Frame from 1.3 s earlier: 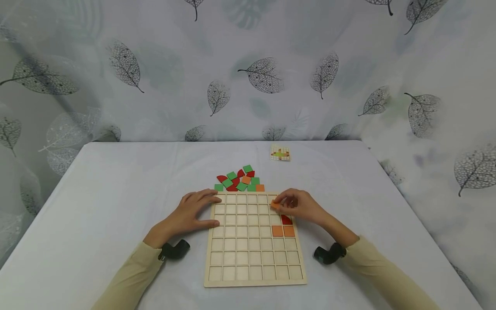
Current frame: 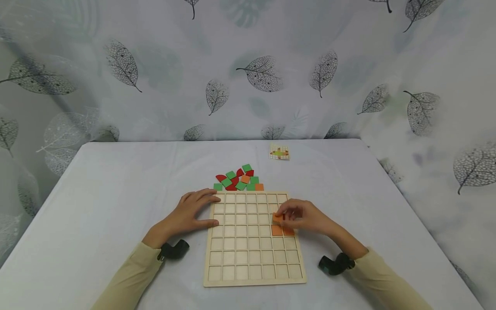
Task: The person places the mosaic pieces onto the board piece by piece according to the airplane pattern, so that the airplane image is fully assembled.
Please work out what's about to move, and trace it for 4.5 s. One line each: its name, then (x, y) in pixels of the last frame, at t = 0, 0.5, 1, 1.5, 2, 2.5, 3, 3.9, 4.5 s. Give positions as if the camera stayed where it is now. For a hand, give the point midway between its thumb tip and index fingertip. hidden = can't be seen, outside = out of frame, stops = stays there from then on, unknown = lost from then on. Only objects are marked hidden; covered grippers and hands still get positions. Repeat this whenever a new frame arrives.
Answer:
orange square tile: (277, 219) (277, 231) (278, 241) stops
right hand: (280, 221) (280, 233) (281, 243) (279, 246) (276, 236) (271, 224) (266, 215) (258, 199) (256, 188)

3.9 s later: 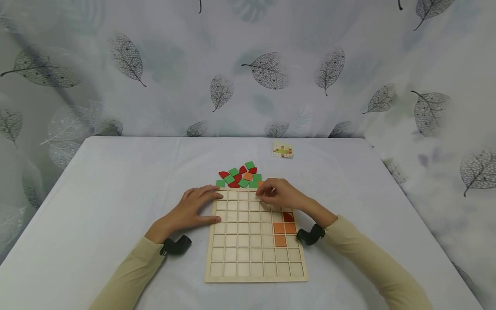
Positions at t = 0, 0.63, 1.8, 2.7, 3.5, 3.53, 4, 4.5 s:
red quarter-circle tile: (253, 171) (253, 171) (252, 170) (259, 171) (271, 175) (271, 175) (274, 179) (277, 182)
right hand: (261, 197) (259, 186) (256, 172) (260, 173) (270, 177) (270, 178) (274, 181) (276, 185)

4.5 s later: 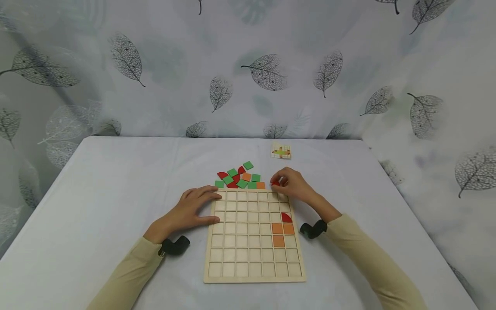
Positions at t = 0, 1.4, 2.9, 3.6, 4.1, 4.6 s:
red quarter-circle tile: (275, 183) (285, 199) (290, 220) (292, 231) (292, 236) (290, 241)
right hand: (274, 186) (283, 202) (290, 223) (291, 234) (291, 241) (292, 243)

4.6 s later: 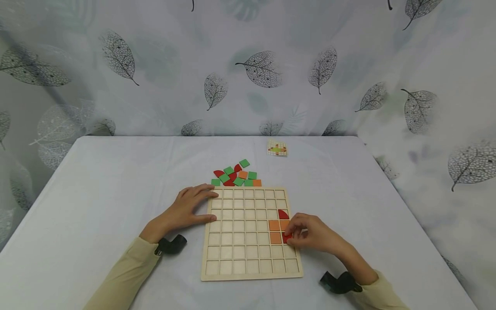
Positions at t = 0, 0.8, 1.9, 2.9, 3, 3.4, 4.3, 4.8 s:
right hand: (289, 240) (282, 231) (264, 214) (258, 197) (258, 194) (258, 188) (255, 178) (253, 173)

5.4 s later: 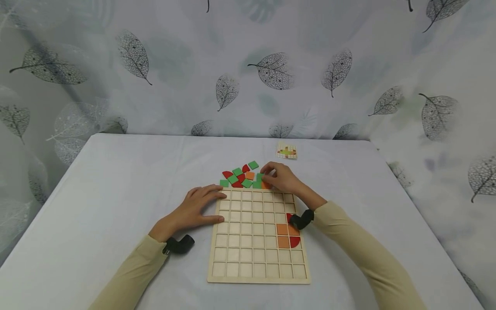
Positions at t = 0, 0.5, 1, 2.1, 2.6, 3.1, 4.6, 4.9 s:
green square tile: (260, 177) (263, 177) (266, 181) (270, 194) (270, 201) (270, 209) (270, 227) (270, 228)
right hand: (264, 176) (266, 174) (269, 177) (274, 190) (274, 197) (274, 206) (273, 223) (273, 225)

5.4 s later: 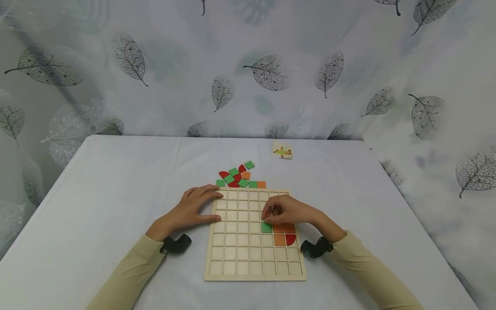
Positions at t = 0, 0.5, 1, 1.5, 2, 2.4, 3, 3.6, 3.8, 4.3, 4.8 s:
green square tile: (253, 184) (253, 184) (253, 184) (253, 184) (253, 184) (253, 185) (253, 185) (253, 184) (255, 185) (257, 193) (259, 199)
right hand: (267, 221) (264, 210) (262, 200) (260, 190) (257, 184) (256, 185) (257, 182) (259, 180) (259, 181) (261, 188) (262, 196)

